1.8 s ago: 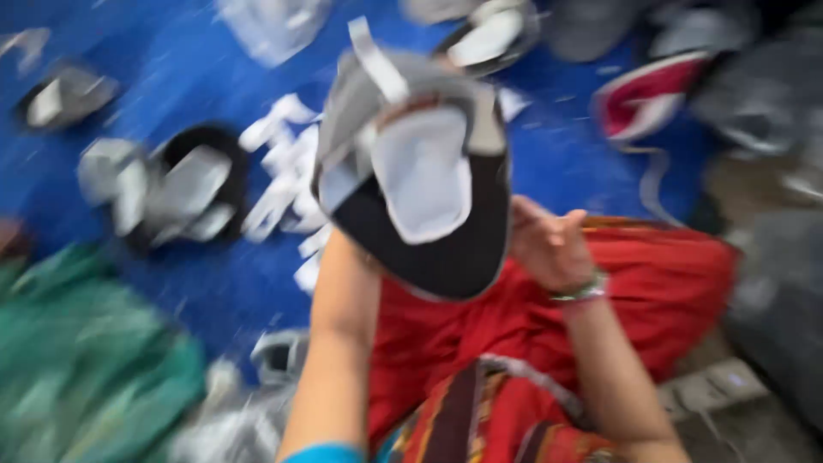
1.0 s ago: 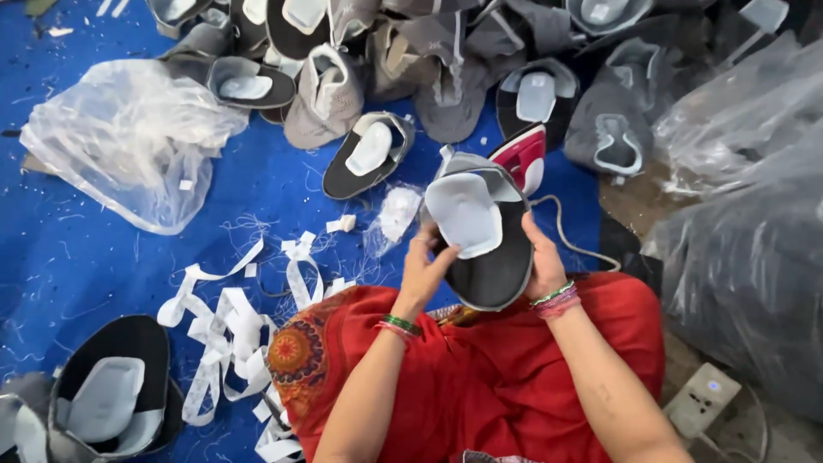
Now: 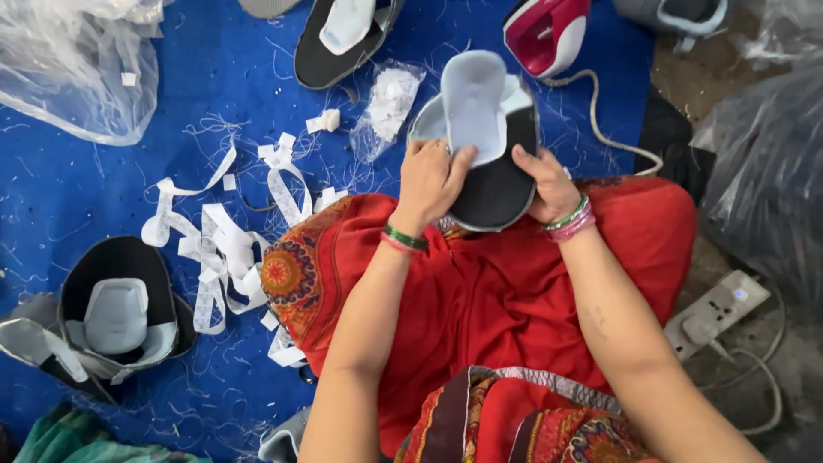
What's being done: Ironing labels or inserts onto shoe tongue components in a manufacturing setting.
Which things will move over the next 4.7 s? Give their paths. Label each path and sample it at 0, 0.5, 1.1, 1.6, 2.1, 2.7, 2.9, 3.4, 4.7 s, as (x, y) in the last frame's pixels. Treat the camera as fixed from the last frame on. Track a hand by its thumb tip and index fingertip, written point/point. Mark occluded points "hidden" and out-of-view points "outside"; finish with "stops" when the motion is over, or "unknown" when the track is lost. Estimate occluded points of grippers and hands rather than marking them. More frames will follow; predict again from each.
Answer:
grey shoe upper with pale blue tongue: (476, 144) (467, 169) (462, 148) (461, 131) (450, 138) (460, 161) (461, 165) (467, 183) (473, 184)
small white label: hidden hidden hidden hidden (548, 110) (510, 118) (471, 117) (468, 131) (470, 130)
left hand: (471, 150)/(464, 145) (465, 127)/(449, 138) (484, 167)/(467, 143) (482, 143)/(467, 119) (473, 156)/(460, 134) (477, 180)/(467, 155) (477, 175)/(471, 157) (472, 162)/(463, 134) (478, 166)/(464, 132)
right hand: (517, 149)/(500, 136) (502, 169)/(498, 163) (581, 134)/(587, 124) (581, 119)/(590, 108) (556, 110)/(562, 96) (507, 125)/(508, 120) (480, 120)/(481, 118) (475, 129)/(478, 130) (546, 91)/(575, 89)

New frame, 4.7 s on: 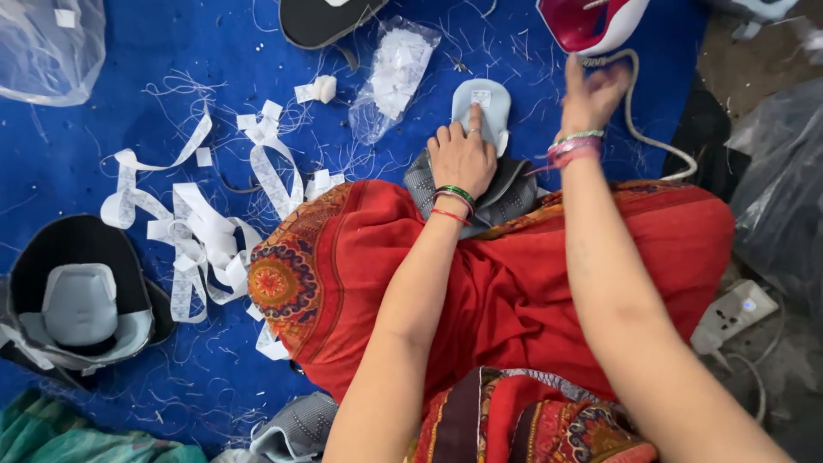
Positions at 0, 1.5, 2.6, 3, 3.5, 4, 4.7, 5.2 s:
grey shoe upper with pale blue tongue: (478, 161) (487, 163) (484, 163) (483, 166) (483, 164) (478, 163) (484, 154) (479, 141)
pink and white iron: (589, 22) (559, 120) (542, 110) (545, 115) (531, 128) (534, 101) (636, 39) (636, 39)
left hand: (486, 141)/(474, 100) (520, 180)/(494, 147) (528, 196)/(495, 147) (527, 199)/(494, 152) (525, 199)/(496, 154) (523, 199)/(492, 154) (524, 196)/(494, 149) (528, 188)/(500, 138)
right hand: (569, 57)/(601, 57) (511, 112)/(551, 98) (497, 101)/(533, 88) (499, 117)/(534, 103) (491, 109)/(526, 93) (493, 89)/(529, 73) (559, 35)/(587, 25) (507, 90)/(512, 83)

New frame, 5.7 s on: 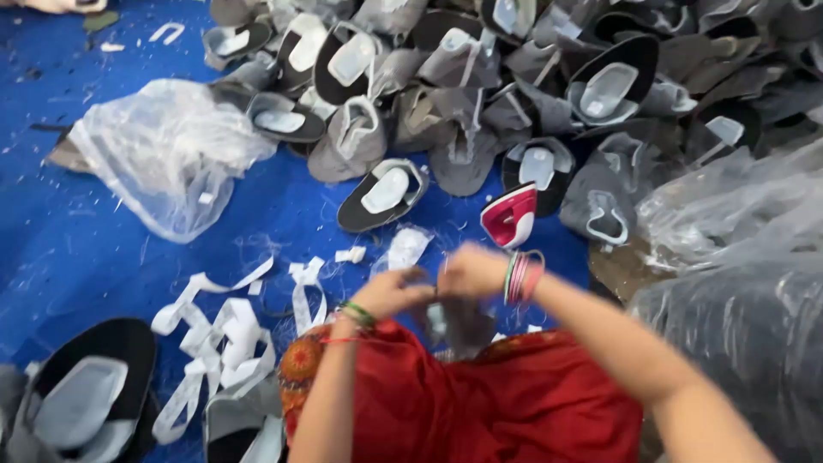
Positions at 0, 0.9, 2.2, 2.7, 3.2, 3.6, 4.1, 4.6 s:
grey shoe upper with pale blue tongue: (454, 315) (531, 46) hidden hidden hidden hidden hidden hidden
grey shoe upper with pale blue tongue: (244, 431) (244, 431) (464, 233) (465, 257) (467, 299) stops
small clear bag of white labels: (405, 250) (405, 250) (405, 250) (405, 250) (405, 250) (419, 239) (419, 243) (399, 238)
left hand: (426, 312)/(419, 305) (282, 338)/(269, 314) (429, 240)/(420, 220) (463, 262)/(446, 251) (398, 278)/(397, 278) (405, 272)/(398, 270) (400, 273)/(396, 271) (393, 275)/(379, 273)
right hand: (442, 287)/(452, 286) (568, 81)/(573, 74) (507, 256)/(485, 248) (507, 256)/(479, 257) (471, 332)/(453, 309) (468, 327)/(450, 306) stops

